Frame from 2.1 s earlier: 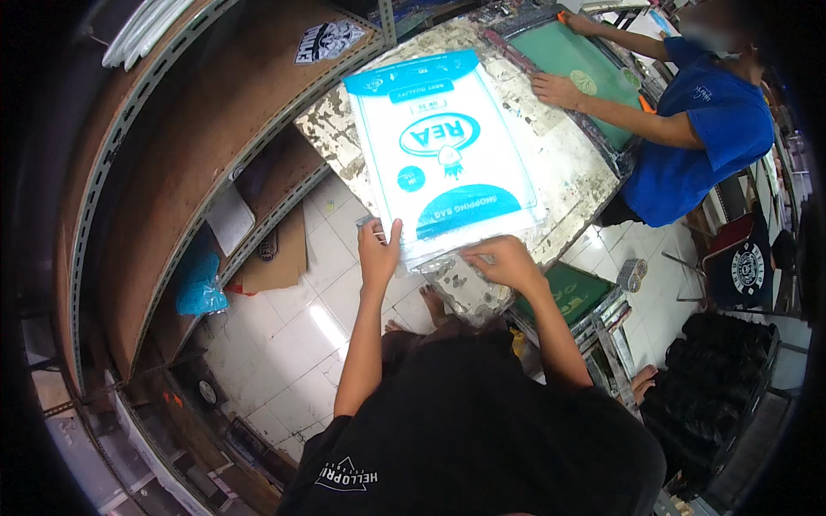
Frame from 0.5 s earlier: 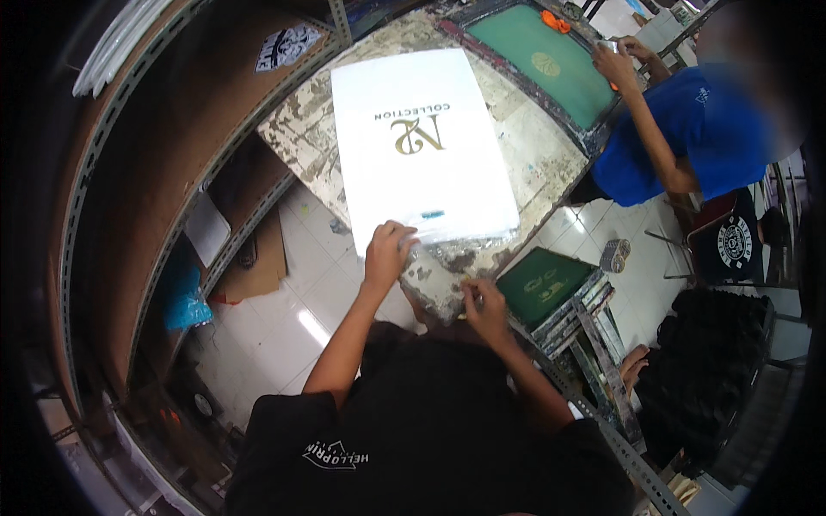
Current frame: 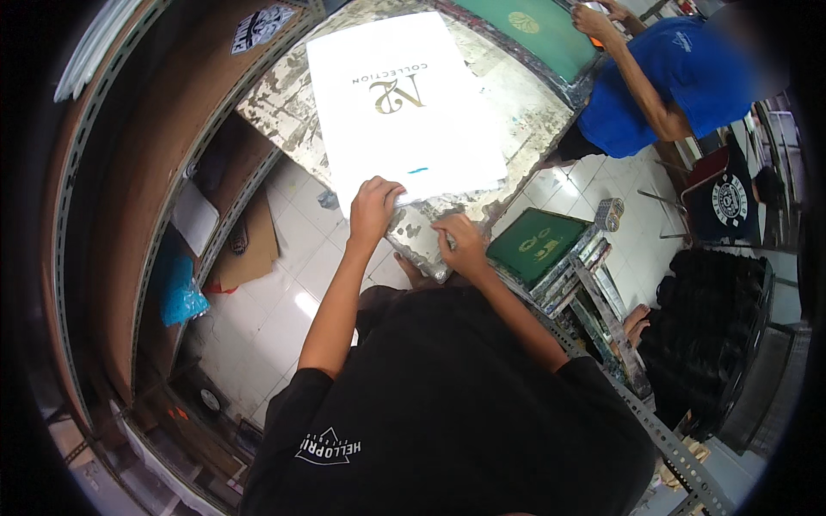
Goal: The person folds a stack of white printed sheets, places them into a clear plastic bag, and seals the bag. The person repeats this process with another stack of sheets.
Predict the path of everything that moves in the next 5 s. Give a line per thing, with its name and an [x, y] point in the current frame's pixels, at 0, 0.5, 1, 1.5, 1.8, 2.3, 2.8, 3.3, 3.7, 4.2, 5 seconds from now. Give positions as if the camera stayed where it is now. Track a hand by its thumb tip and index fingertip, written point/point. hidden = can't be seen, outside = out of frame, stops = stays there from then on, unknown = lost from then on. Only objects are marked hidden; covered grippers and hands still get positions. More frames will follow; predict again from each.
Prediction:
teal-printed plastic bag of white sheets: [403, 106] [400, 98] [394, 103] [393, 99] [392, 104] [398, 106] [395, 109] [379, 120] [374, 127] stops
left hand: [399, 190]/[398, 188] [399, 181]/[401, 177] [402, 184]/[402, 181] [404, 179]/[402, 173] [402, 190]/[403, 184] [403, 193]/[403, 188] [355, 202]/[333, 193] [313, 211]/[314, 208] [297, 216]/[300, 210] [317, 161]/[306, 168] [314, 168]/[317, 174]
right hand: [444, 230]/[436, 225] [362, 158]/[357, 136] [344, 153]/[335, 132] [334, 123]/[329, 103] [364, 163]/[365, 134] [411, 200]/[415, 172] [482, 186]/[483, 177] [458, 199]/[474, 183] [442, 222]/[458, 201] [444, 170]/[456, 175] [438, 164]/[445, 174]

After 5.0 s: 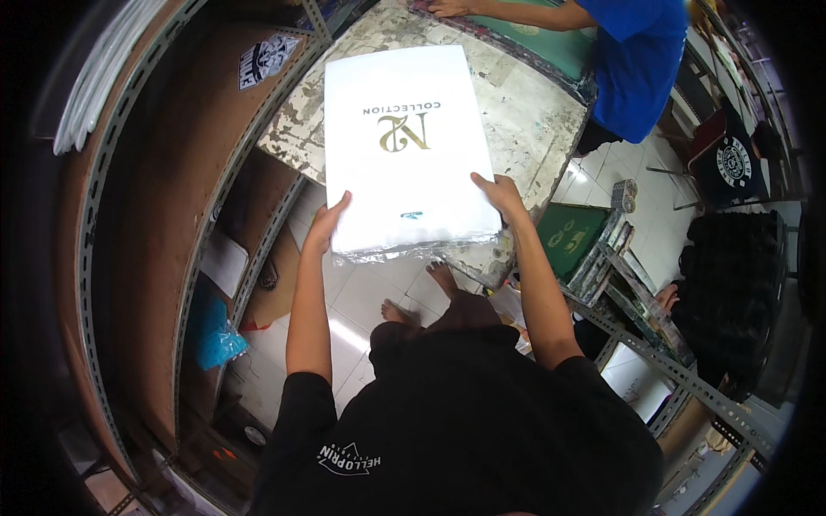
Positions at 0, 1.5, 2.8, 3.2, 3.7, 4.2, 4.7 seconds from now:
teal-printed plastic bag of white sheets: [407, 148] [425, 139] [396, 139] [403, 135] [406, 138] [406, 128] [405, 129]
left hand: [350, 197]/[351, 202] [378, 221]/[366, 218] [347, 231]/[344, 226] [346, 212]/[345, 209] [343, 213]/[340, 213] [346, 212]/[329, 201] [354, 329]/[356, 331]
right hand: [471, 177]/[477, 185] [504, 181]/[515, 183] [462, 221]/[463, 216] [463, 211]/[465, 204] [484, 205]/[488, 202] [480, 197]/[498, 188] [504, 241]/[512, 229]

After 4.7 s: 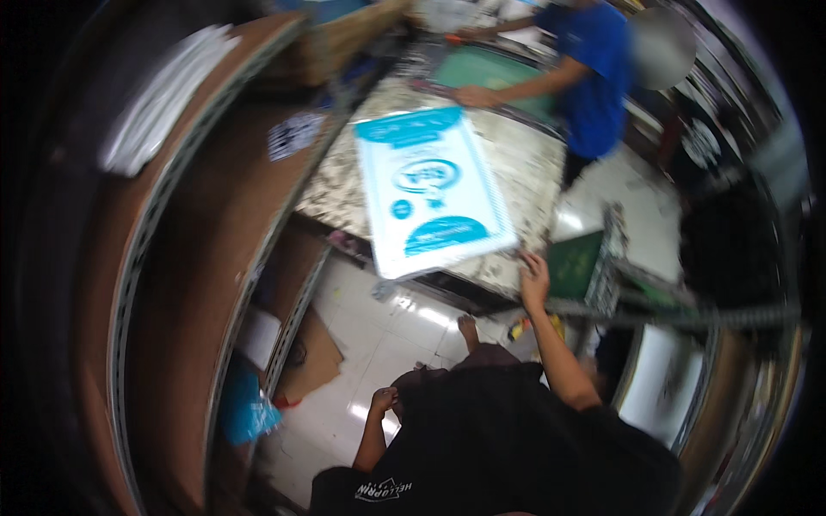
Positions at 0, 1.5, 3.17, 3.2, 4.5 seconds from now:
roll of clear tape: hidden hidden [539, 124] [541, 125] [258, 242]
left hand: [396, 384]/[398, 386] [548, 207]/[545, 187] [550, 201]/[542, 181] [550, 201]/[542, 182] [179, 284]/[179, 282]
right hand: [525, 268]/[529, 256] [522, 237]/[520, 236] [550, 111]/[546, 121] [549, 114]/[546, 123] [262, 248]/[264, 226]

